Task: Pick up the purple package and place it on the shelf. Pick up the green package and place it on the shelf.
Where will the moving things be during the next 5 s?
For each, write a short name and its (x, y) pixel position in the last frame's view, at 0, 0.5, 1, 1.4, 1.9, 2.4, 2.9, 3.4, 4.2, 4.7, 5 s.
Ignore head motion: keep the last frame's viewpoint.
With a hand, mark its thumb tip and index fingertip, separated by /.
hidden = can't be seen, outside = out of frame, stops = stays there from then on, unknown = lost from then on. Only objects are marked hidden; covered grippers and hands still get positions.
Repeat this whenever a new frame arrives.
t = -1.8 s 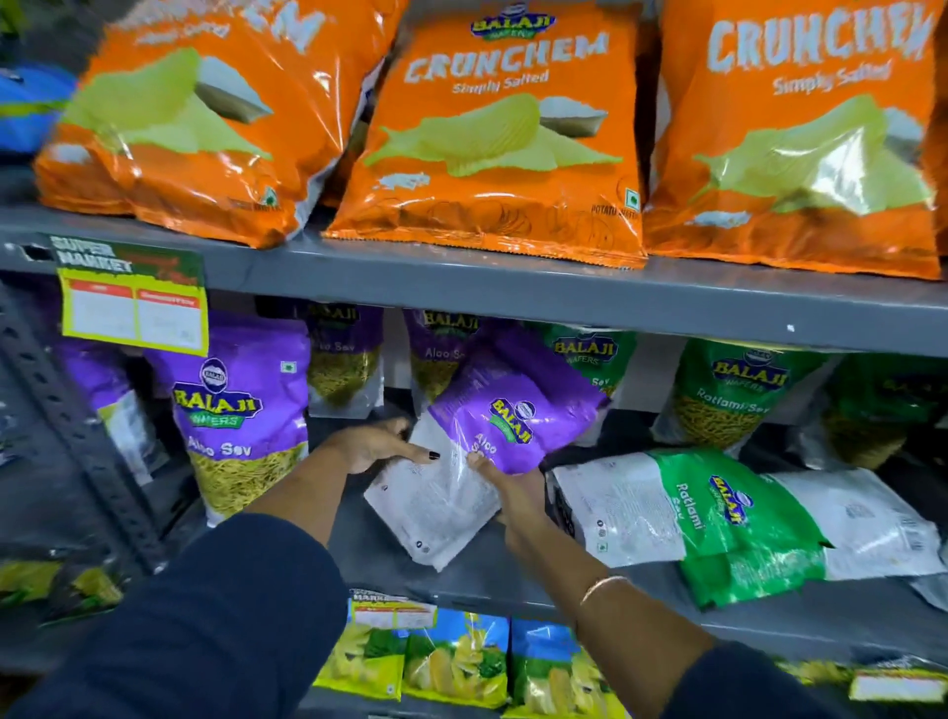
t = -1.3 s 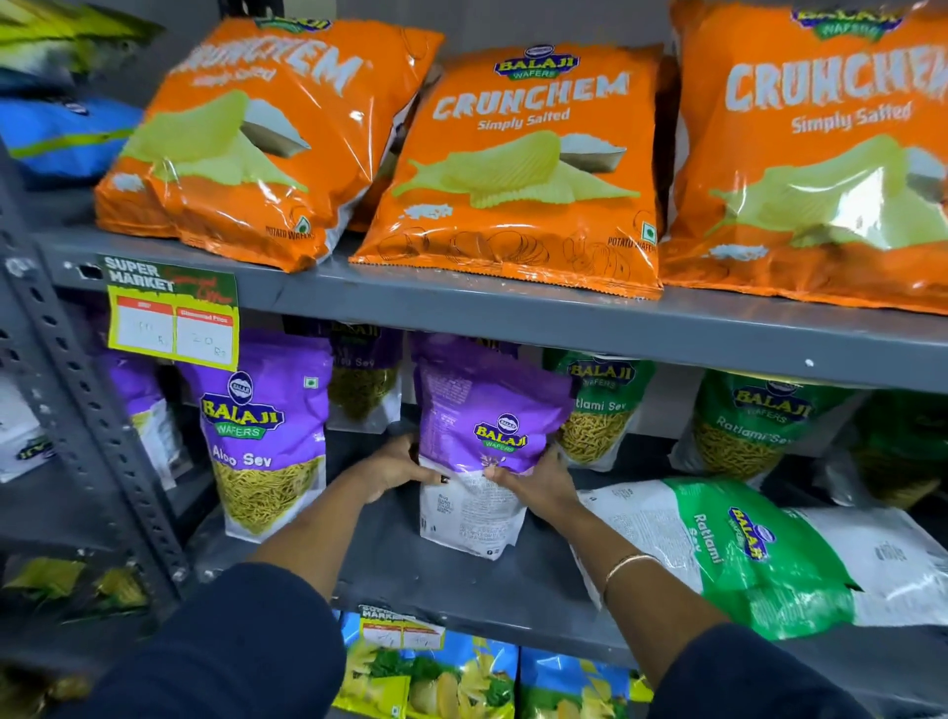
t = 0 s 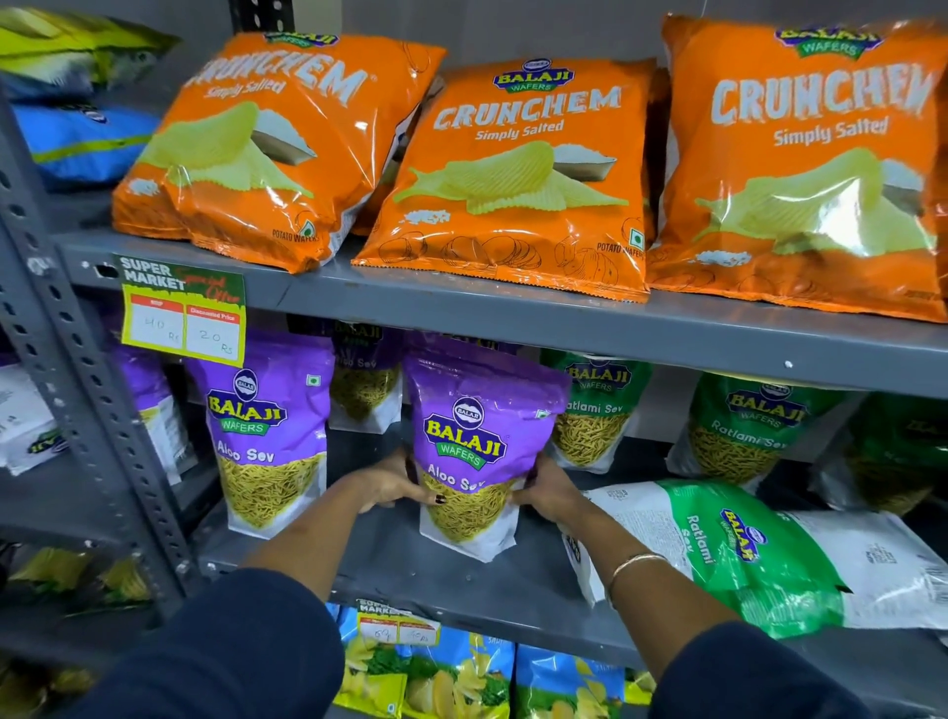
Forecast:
green Ratlami Sev package: (705, 549) (705, 549) (678, 542) (653, 474) (631, 474) (633, 477) (637, 470) (639, 472) (647, 470) stops
green Ratlami Sev package: (856, 575) (856, 575) (856, 575) (856, 575) (856, 575) (856, 575) (856, 575) (856, 575) (832, 581) (824, 560) (813, 561)
left hand: (436, 510)/(423, 467) (589, 508)/(579, 517) (622, 525)/(574, 507) (593, 535)/(580, 478) (554, 512)/(575, 508) (588, 531)/(579, 475) (614, 526)/(584, 460) (603, 526)/(580, 472) (826, 580)/(802, 651) (822, 539)/(811, 551) unknown
right hand: (513, 507)/(511, 460) (634, 520)/(664, 594) (629, 537)/(623, 555) (629, 544)/(663, 506) (655, 553)/(685, 535) (636, 566)/(660, 526) (645, 549)/(665, 514) (669, 553)/(668, 522) (833, 527)/(832, 494) (812, 531)/(811, 500) (814, 538)/(815, 515)

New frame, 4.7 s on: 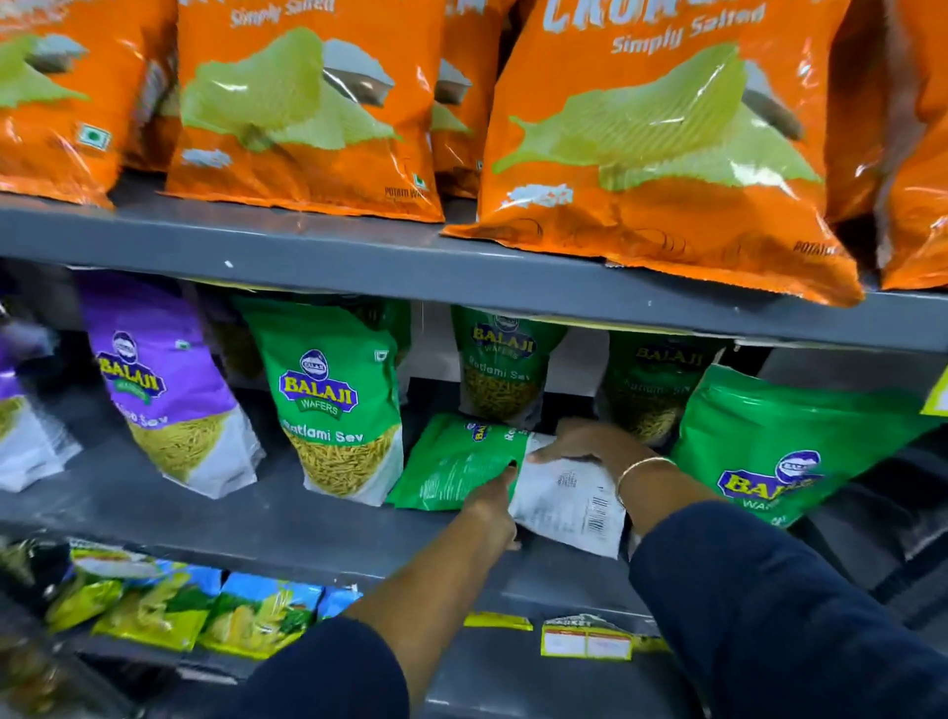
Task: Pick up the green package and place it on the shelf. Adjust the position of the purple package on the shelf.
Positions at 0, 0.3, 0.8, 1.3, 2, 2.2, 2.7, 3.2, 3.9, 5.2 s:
purple Aloo Sev package: (160, 385) (160, 385) (160, 385) (160, 385) (160, 385) (160, 385) (160, 385) (160, 385) (155, 386) (118, 397)
green Ratlami Sev package: (511, 480) (517, 483) (522, 450) (517, 430) (523, 429) (530, 429) (553, 425) (580, 423) stops
right hand: (526, 456)/(556, 430) (522, 462)/(556, 443) (536, 467)/(553, 447) (526, 454)/(546, 464) (512, 497)/(554, 454) (549, 493)/(558, 450) (575, 493)/(582, 455) (439, 547)/(462, 557) (120, 486)/(208, 430) (116, 496)/(186, 443)

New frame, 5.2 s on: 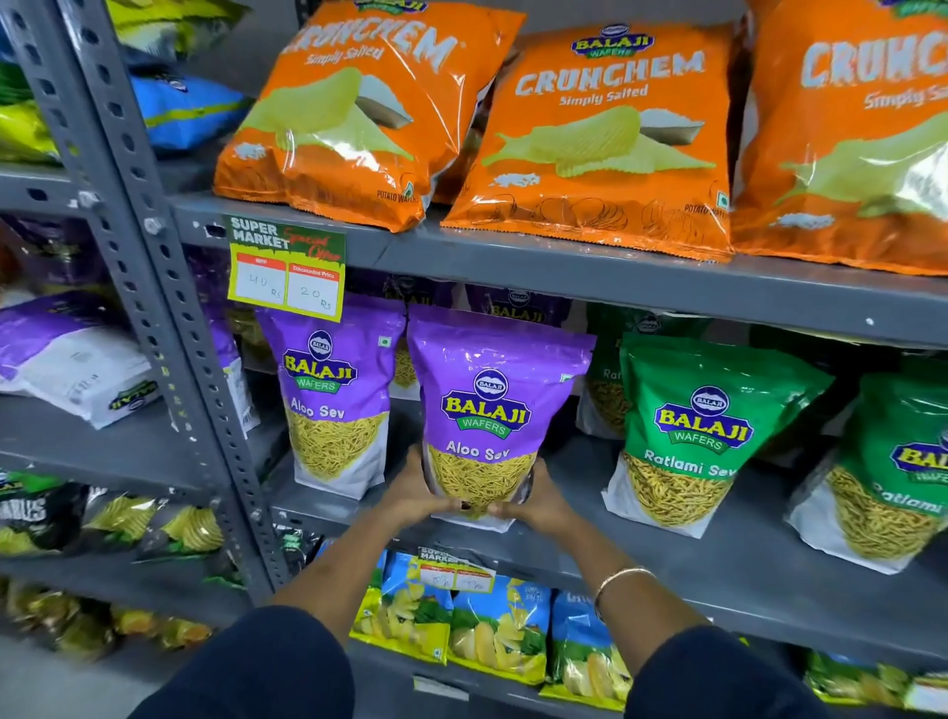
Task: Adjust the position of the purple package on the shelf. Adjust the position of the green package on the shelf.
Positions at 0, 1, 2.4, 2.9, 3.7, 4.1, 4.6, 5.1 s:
green Ratlami Sev package: (696, 436) (662, 455) (655, 463) stops
green Ratlami Sev package: (893, 467) (893, 467) (893, 467) (893, 467) (850, 484) (860, 489) (855, 489) (865, 495)
left hand: (467, 501)/(433, 450) (681, 522)/(617, 471) (633, 522)/(603, 473) (724, 577)/(671, 530) (881, 568)/(787, 483) (865, 564)/(796, 494) (858, 571)/(802, 502) (856, 569)/(805, 509)
right hand: (485, 512)/(512, 463) (683, 498)/(694, 461) (670, 542)/(675, 483) (842, 568)/(876, 560) outside (942, 416)/(916, 385) (906, 575)/(901, 513) (894, 568)/(903, 526)

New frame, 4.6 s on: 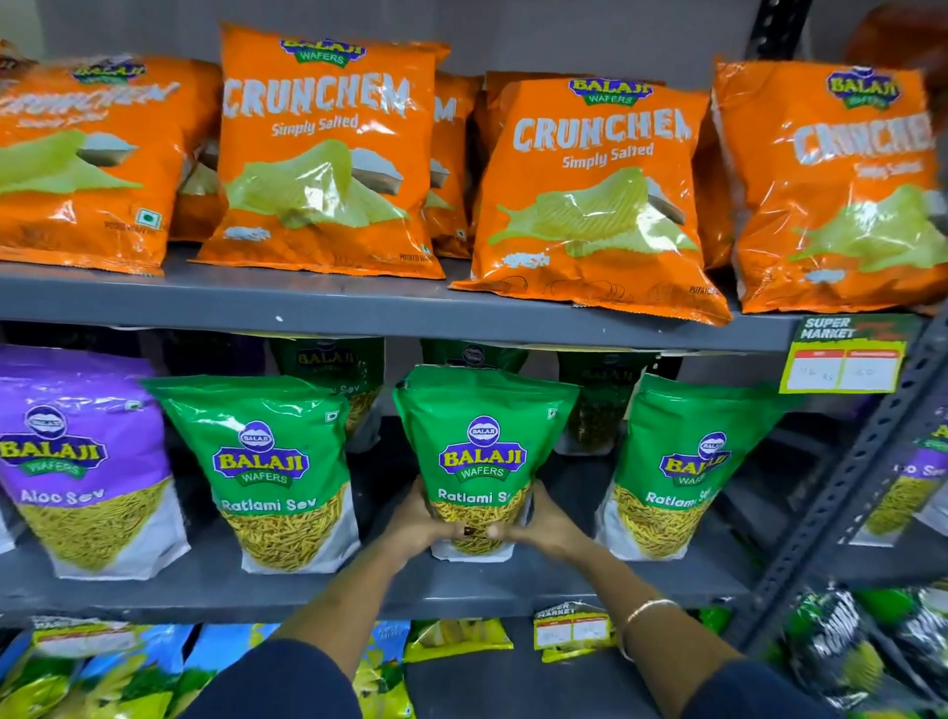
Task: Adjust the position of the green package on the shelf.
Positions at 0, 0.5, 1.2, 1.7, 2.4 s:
green Ratlami Sev package: (267, 471) (267, 471) (267, 471) (294, 466) (281, 467)
left hand: (465, 536)/(444, 483) (466, 535)/(444, 489) (252, 553)/(224, 542) (291, 550)/(258, 497) (477, 534)/(445, 488)
right hand: (483, 531)/(515, 477) (484, 528)/(516, 488) (333, 558)/(373, 514) (315, 542)/(357, 502) (497, 547)/(528, 500)

